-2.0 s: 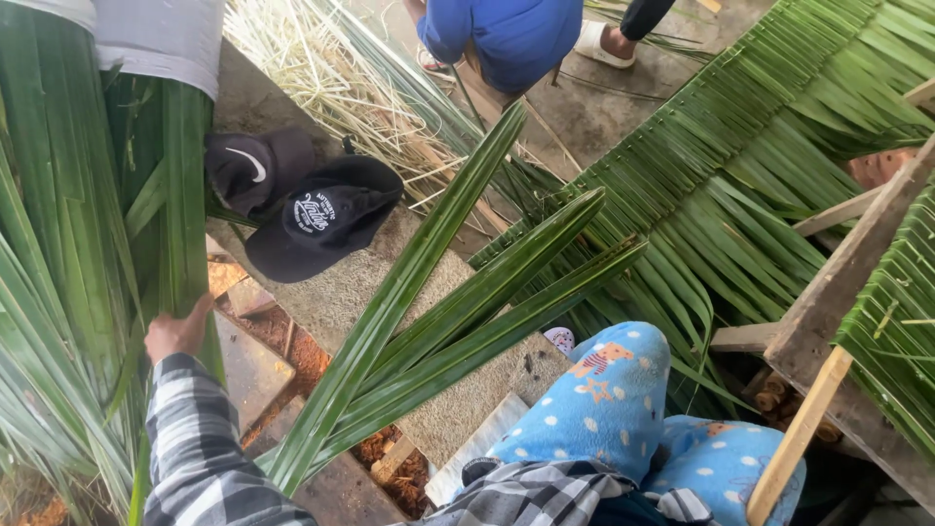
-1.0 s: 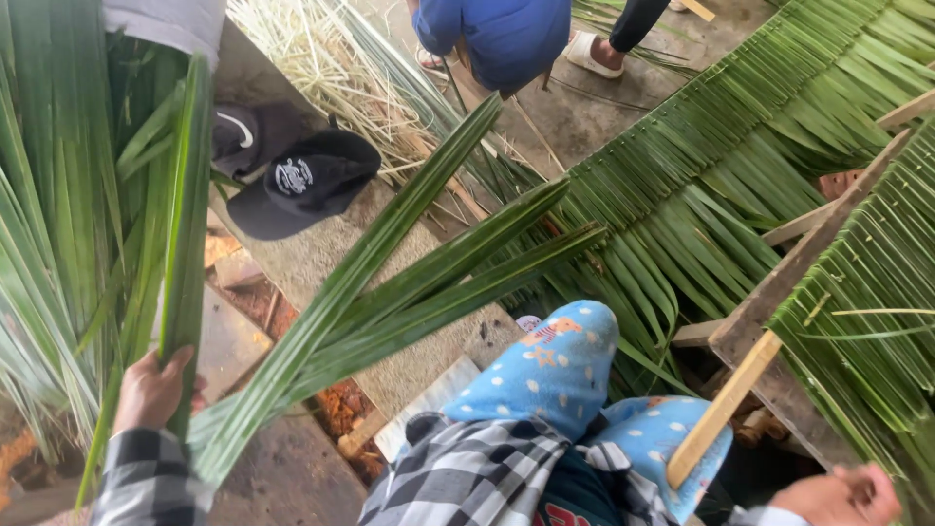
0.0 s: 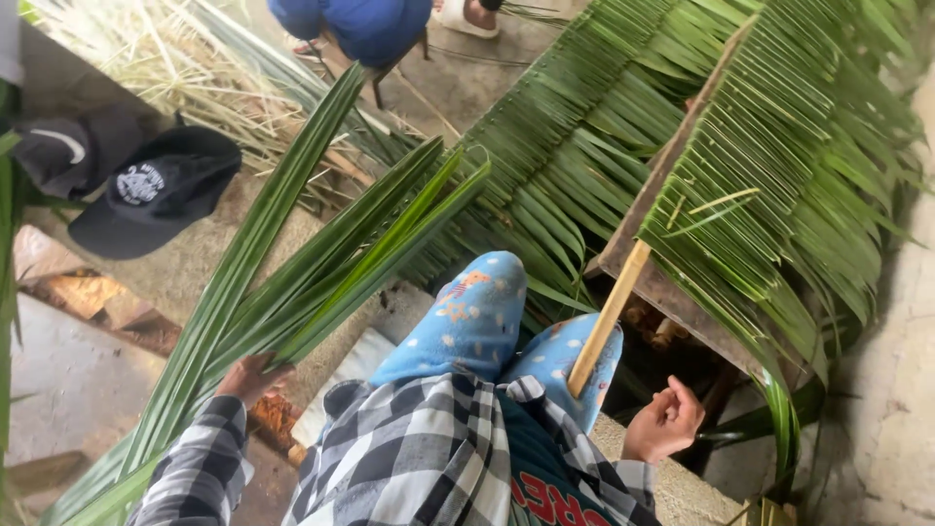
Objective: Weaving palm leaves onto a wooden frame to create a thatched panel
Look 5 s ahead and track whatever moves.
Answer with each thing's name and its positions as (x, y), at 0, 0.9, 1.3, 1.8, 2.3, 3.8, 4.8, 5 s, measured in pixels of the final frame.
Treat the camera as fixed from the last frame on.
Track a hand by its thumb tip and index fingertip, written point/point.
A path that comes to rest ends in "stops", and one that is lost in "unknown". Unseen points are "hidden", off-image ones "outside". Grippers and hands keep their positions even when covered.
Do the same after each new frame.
long green palm leaf: (299, 333) (276, 285) (403, 310) (447, 321) (455, 324) (446, 329) (468, 289) (471, 283)
long green palm leaf: hidden hidden hidden hidden (336, 262) (326, 291) (452, 259) (465, 267)
left hand: (294, 366)/(289, 359) (240, 311)/(247, 301) (309, 344)/(322, 339) (334, 261)/(335, 250) (350, 250)/(322, 237) (380, 282)/(360, 251) (434, 270)/(454, 242) (455, 283)/(470, 260)
right hand: (670, 389)/(674, 376) (581, 330)/(576, 321) (487, 308)/(474, 286) (485, 305)/(477, 283) (508, 304)/(486, 291) (499, 303)/(490, 293) (486, 287)/(485, 277) (488, 281)/(491, 273)

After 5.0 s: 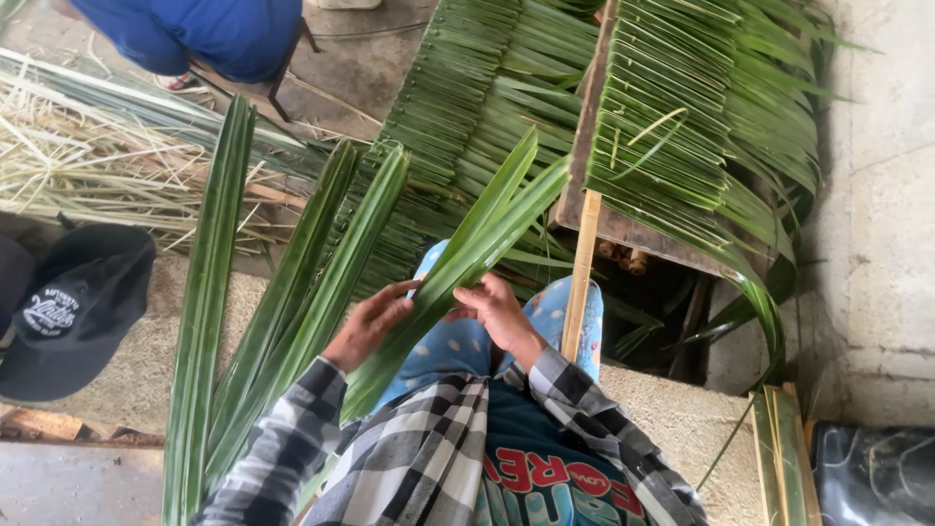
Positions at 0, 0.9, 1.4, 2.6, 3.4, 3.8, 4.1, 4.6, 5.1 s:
long green palm leaf: (435, 300) (434, 319) (435, 323) (432, 177) (495, 208) (496, 208) (503, 205) (489, 209) (485, 208)
long green palm leaf: (424, 285) (422, 300) (422, 306) (436, 155) (499, 199) (500, 199) (507, 197) (493, 200) (489, 198)
left hand: (418, 309)/(425, 279) (416, 322)/(414, 295) (411, 334)/(412, 306) (509, 236)/(505, 166) (581, 247)/(592, 209) (583, 245)/(591, 209) (583, 245)/(590, 208) (580, 239)/(589, 210) (580, 233)/(584, 212)
right hand: (452, 290)/(452, 278) (482, 277)/(478, 271) (482, 261)/(481, 264) (660, 262)/(656, 264) (643, 258)/(641, 267) (649, 256)/(643, 265) (626, 228)/(610, 240) (618, 230)/(605, 248) (615, 233)/(607, 247)

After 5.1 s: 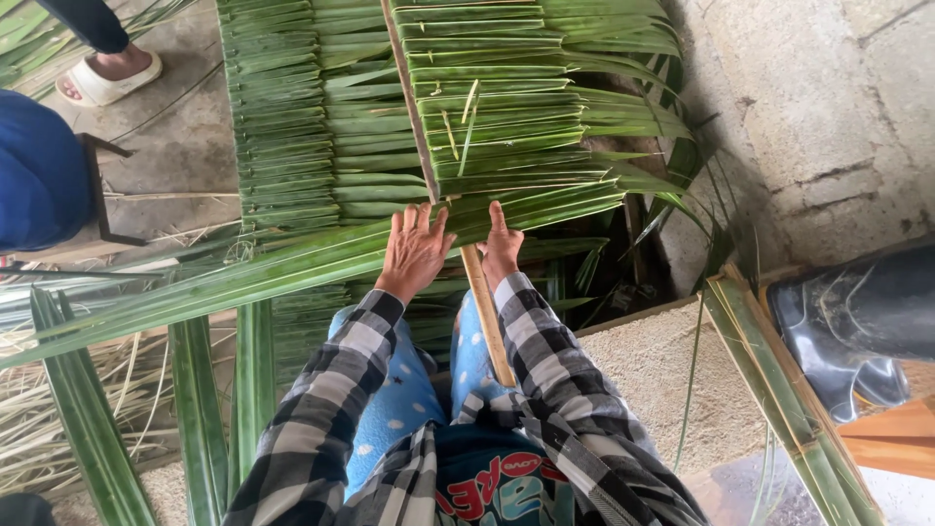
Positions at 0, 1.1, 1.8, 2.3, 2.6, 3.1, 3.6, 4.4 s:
long green palm leaf: (351, 256) (520, 219) (539, 223) (557, 224) (550, 241) (552, 243) (553, 231) (555, 214)
long green palm leaf: (351, 243) (519, 211) (539, 214) (556, 214) (549, 233) (552, 234) (552, 222) (554, 206)
left hand: (451, 235)/(444, 211) (475, 212)/(457, 231) (471, 213)/(461, 217) (471, 220)/(464, 216) (467, 209)/(457, 210) (471, 229)/(451, 214) (448, 197)/(460, 211) (439, 204)/(446, 214)
right hand: (493, 205)/(497, 217) (486, 213)/(488, 218) (526, 209)/(503, 241) (542, 212)/(554, 229) (539, 222)/(549, 243) (543, 225)/(551, 250) (542, 211)/(548, 234) (538, 195)/(551, 226)

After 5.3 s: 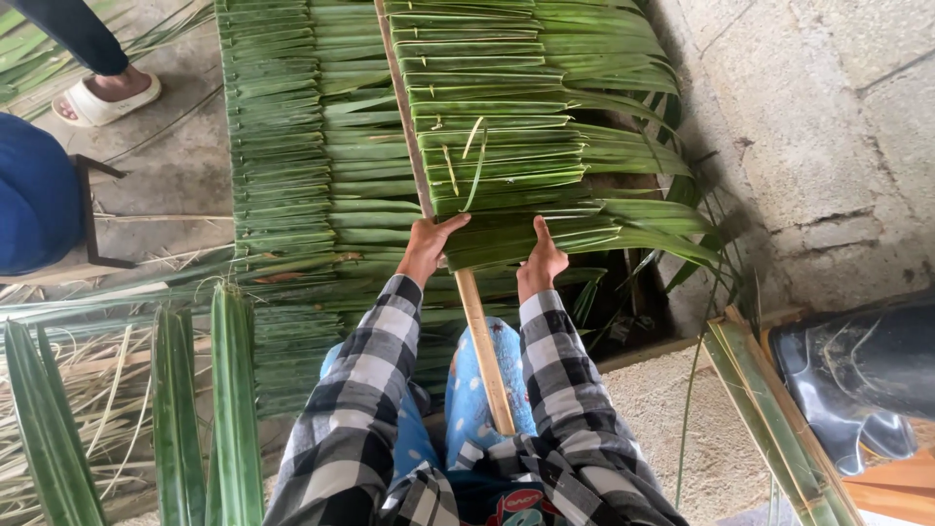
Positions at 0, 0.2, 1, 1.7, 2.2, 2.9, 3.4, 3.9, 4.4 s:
thin stitching strip: (476, 156) (476, 156) (476, 156) (476, 156) (476, 156) (476, 156) (479, 155) (464, 190) (472, 209)
left hand: (468, 218)/(453, 225) (464, 215)/(452, 223) (470, 212)/(463, 215) (464, 212)/(452, 227) (475, 212)/(463, 225) (444, 192)/(445, 198) (465, 156)/(464, 158) (456, 202)/(452, 206) (460, 218)/(458, 222)
right hand: (536, 217)/(547, 242) (535, 201)/(554, 230) (531, 205)/(557, 237) (527, 201)/(545, 233) (484, 210)/(488, 231) (479, 219)/(486, 236) (473, 222)/(487, 238) (471, 215)/(484, 235) (477, 216)/(484, 231)

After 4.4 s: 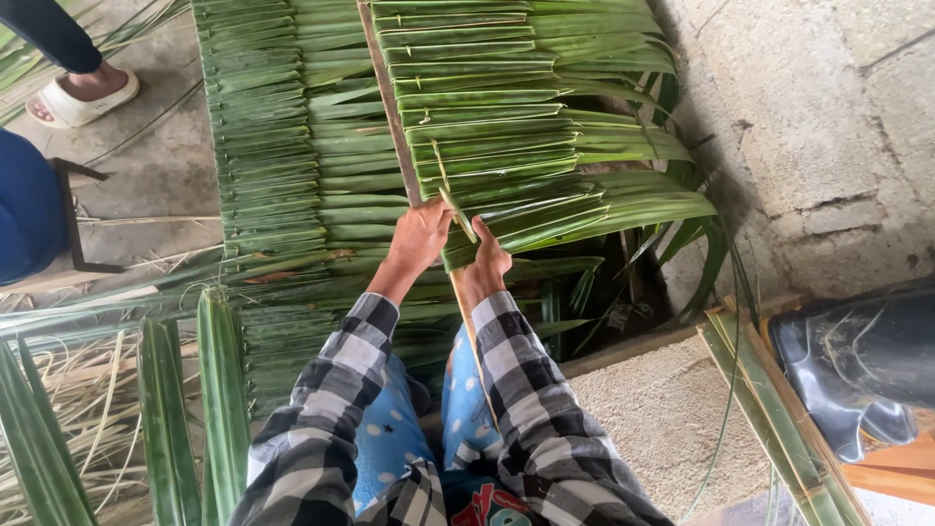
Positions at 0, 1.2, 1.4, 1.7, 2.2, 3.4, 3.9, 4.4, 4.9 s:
long green palm leaf: (548, 224) (543, 229) (536, 234) (537, 235) (538, 241) (542, 230) (539, 221) (525, 212) (513, 211)
long green palm leaf: (548, 213) (537, 222) (528, 230) (529, 231) (531, 237) (537, 222) (533, 213) (516, 206) (503, 210)
thin stitching strip: (457, 215) (460, 202) (458, 191) (455, 204) (450, 214) (454, 218) (448, 216) (431, 242) (431, 242)
left hand: (450, 216)/(448, 220) (431, 228)/(430, 225) (446, 243)/(455, 235) (443, 291)/(445, 278) (435, 260)/(442, 258) (440, 249)/(443, 244) (460, 254)/(470, 255) (488, 418)/(491, 427) (489, 461)/(495, 465)
right hand: (466, 215)/(474, 229) (462, 215)/(469, 229) (455, 205)/(468, 223) (453, 214)/(468, 232) (459, 213)/(469, 233) (457, 219)/(465, 231) (463, 211)/(478, 237) (449, 202)/(467, 217) (434, 208)/(457, 227)

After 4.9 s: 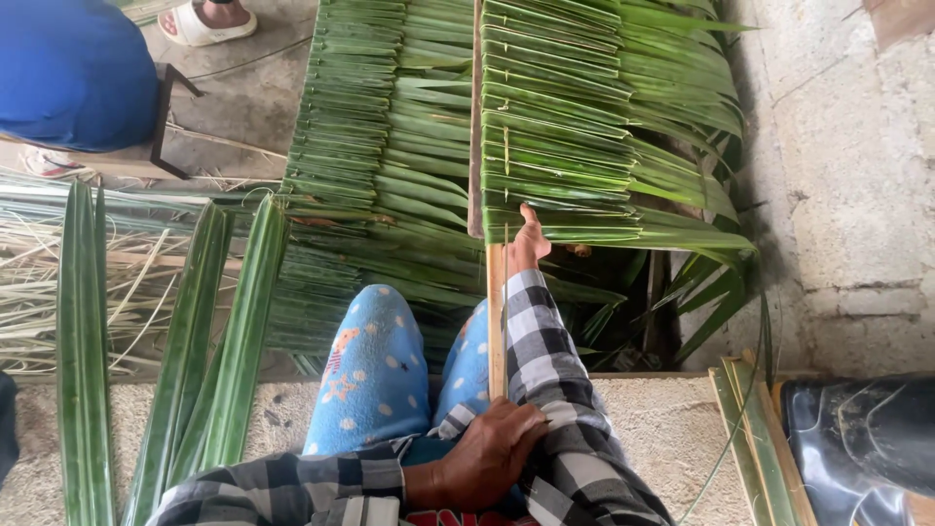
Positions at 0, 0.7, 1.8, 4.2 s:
long green palm leaf: (592, 228) (611, 255) (592, 282) (592, 282)
long green palm leaf: (592, 219) (611, 246) (587, 273) (587, 273)
thin stitching strip: (507, 232) (623, 246) (687, 253) hidden
left hand: (544, 427)/(546, 434) (575, 364)/(582, 294) (208, 447)/(194, 442) outside
right hand: (521, 204)/(532, 229) (573, 298)/(557, 294) (610, 368)/(609, 353) (535, 414)/(530, 407)

